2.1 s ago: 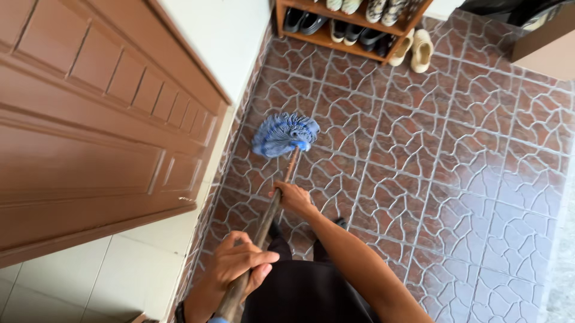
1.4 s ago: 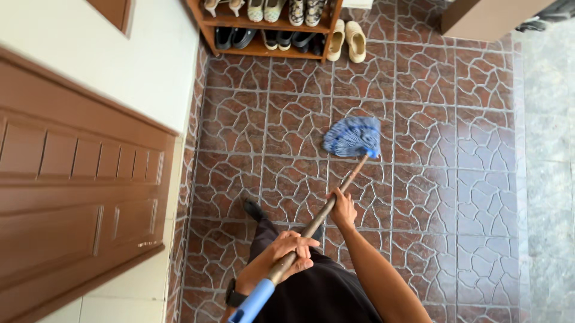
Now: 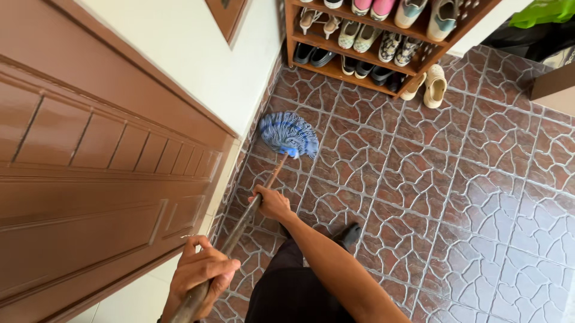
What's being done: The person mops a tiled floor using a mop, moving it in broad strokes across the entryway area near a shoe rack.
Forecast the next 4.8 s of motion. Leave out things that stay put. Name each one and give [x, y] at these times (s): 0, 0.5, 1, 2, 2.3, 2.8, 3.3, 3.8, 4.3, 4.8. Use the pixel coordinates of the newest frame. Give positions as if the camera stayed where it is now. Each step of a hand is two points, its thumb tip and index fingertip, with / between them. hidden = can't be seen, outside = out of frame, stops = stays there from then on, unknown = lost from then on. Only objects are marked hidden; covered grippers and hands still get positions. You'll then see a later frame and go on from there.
blue string mop with wooden handle: [270, 180] [378, 177] [446, 193] [292, 109] [295, 113] [417, 127] [493, 162] [443, 172] [425, 199] [518, 230]
left hand: [234, 272]/[239, 266] [368, 254]/[374, 246] [416, 230]/[423, 228] [293, 165]/[301, 155] [314, 166]/[324, 157] [462, 187]/[474, 184] [501, 216]/[509, 216] [441, 223]/[449, 223] [455, 286]/[472, 283] outside
right hand: [250, 199]/[258, 198] [347, 191]/[350, 188] [400, 202]/[405, 198] [287, 127]/[282, 131] [282, 148]/[286, 145] [381, 158]/[383, 154] [442, 183]/[444, 177] [395, 188]/[399, 184] [371, 217]/[376, 213] [458, 243]/[456, 233]

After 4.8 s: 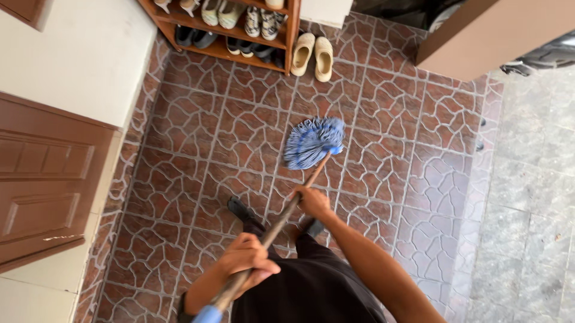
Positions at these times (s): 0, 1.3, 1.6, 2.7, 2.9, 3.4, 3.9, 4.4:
blue string mop with wooden handle: [309, 181] [239, 208] [228, 234] [446, 239] [434, 223] [357, 145] [319, 131] [416, 134]
left hand: [269, 271]/[272, 270] outside outside [439, 302]/[453, 291] [420, 273]/[437, 273] [350, 211]/[366, 209] [340, 193]/[347, 188] [454, 193]/[462, 188]
right hand: [294, 203]/[295, 194] [231, 217]/[236, 209] [222, 240]/[225, 233] [402, 235]/[406, 233] [382, 221]/[388, 219] [326, 161]/[332, 161] [289, 160]/[297, 157] [376, 160]/[373, 157]

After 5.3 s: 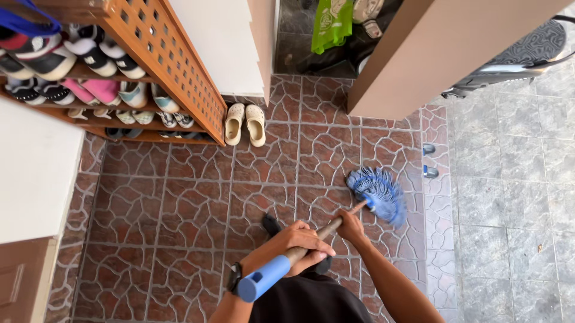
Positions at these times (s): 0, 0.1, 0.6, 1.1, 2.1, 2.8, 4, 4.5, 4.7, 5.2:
blue string mop with wooden handle: [354, 210] [337, 197] [266, 157] [300, 161] [406, 163] [294, 141] [322, 77] [275, 75] [264, 88] [296, 97]
left hand: [324, 259]/[331, 257] [308, 246]/[318, 243] [261, 239]/[274, 226] [308, 226]/[314, 219] [393, 197]/[402, 195] [302, 193]/[308, 186] [312, 118]/[315, 112] [280, 104]/[281, 96] [280, 120]/[283, 106] [290, 137]/[295, 129]
right hand: [331, 218]/[334, 214] [318, 209]/[323, 209] [264, 179]/[264, 174] [284, 188]/[290, 185] [373, 187]/[373, 182] [280, 168]/[283, 165] [311, 104]/[314, 102] [277, 113]/[272, 108] [274, 123]/[270, 121] [302, 126]/[298, 122]

